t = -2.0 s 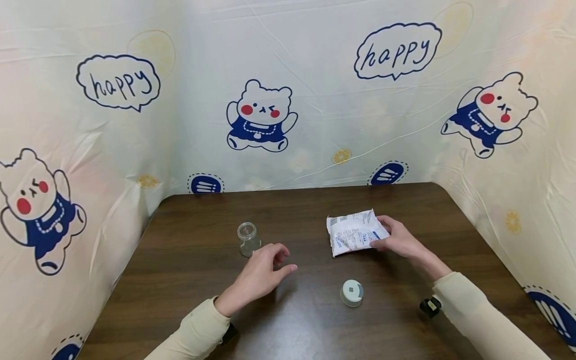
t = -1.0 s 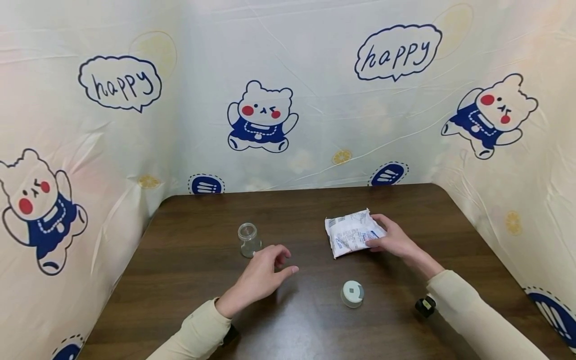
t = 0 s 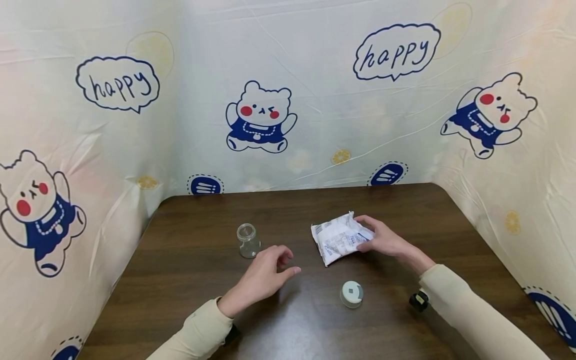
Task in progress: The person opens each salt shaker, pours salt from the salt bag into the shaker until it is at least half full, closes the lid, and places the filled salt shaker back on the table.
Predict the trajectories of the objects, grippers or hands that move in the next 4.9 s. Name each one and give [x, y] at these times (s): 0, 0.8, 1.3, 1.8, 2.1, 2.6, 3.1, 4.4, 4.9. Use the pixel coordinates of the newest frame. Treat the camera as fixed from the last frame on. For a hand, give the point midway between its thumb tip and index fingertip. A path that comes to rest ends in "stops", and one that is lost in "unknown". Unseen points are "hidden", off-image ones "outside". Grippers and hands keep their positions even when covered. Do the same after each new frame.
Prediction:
white salt bag with blue print: [340, 238] [334, 239] [330, 241] [327, 241] [326, 241] [331, 241] [334, 244] stops
left hand: [288, 265] [289, 267] [292, 265] [293, 264] [297, 260] [315, 238] [342, 223] [345, 229] [344, 229]
right hand: [347, 233] [341, 234] [337, 234] [334, 235] [334, 235] [336, 234] [344, 245] [321, 278] [320, 276]

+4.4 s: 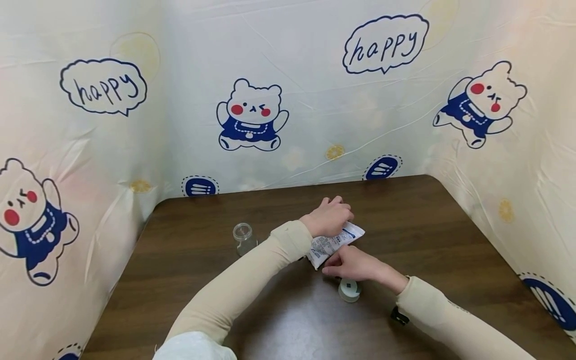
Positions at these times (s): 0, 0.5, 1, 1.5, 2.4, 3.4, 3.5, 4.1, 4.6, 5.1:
white salt bag with blue print: [331, 242] [331, 241] [326, 240] [321, 238] [318, 234] [314, 232] [314, 232] [310, 227] [308, 212] [311, 214]
left hand: [341, 224] [339, 225] [335, 222] [328, 219] [318, 213] [310, 213] [309, 213] [303, 207] [301, 191] [301, 191]
right hand: [318, 274] [317, 273] [316, 273] [315, 271] [319, 263] [306, 244] [305, 245] [302, 245] [301, 248] [298, 236]

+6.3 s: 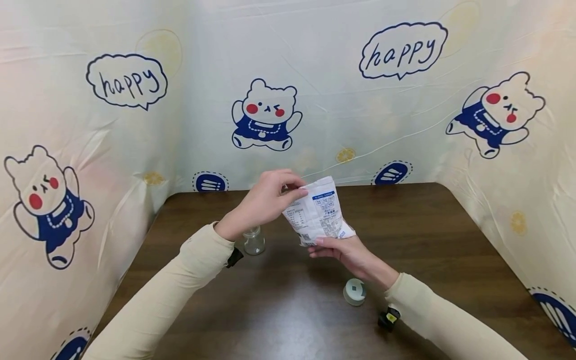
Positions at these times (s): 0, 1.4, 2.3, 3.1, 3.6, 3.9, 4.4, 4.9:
white salt bag with blue print: [318, 212] [293, 204] [282, 207] [277, 208] stops
left hand: [300, 193] [264, 189] [250, 198] [243, 203] stops
right hand: [307, 232] [293, 216] [284, 218] [281, 219] stops

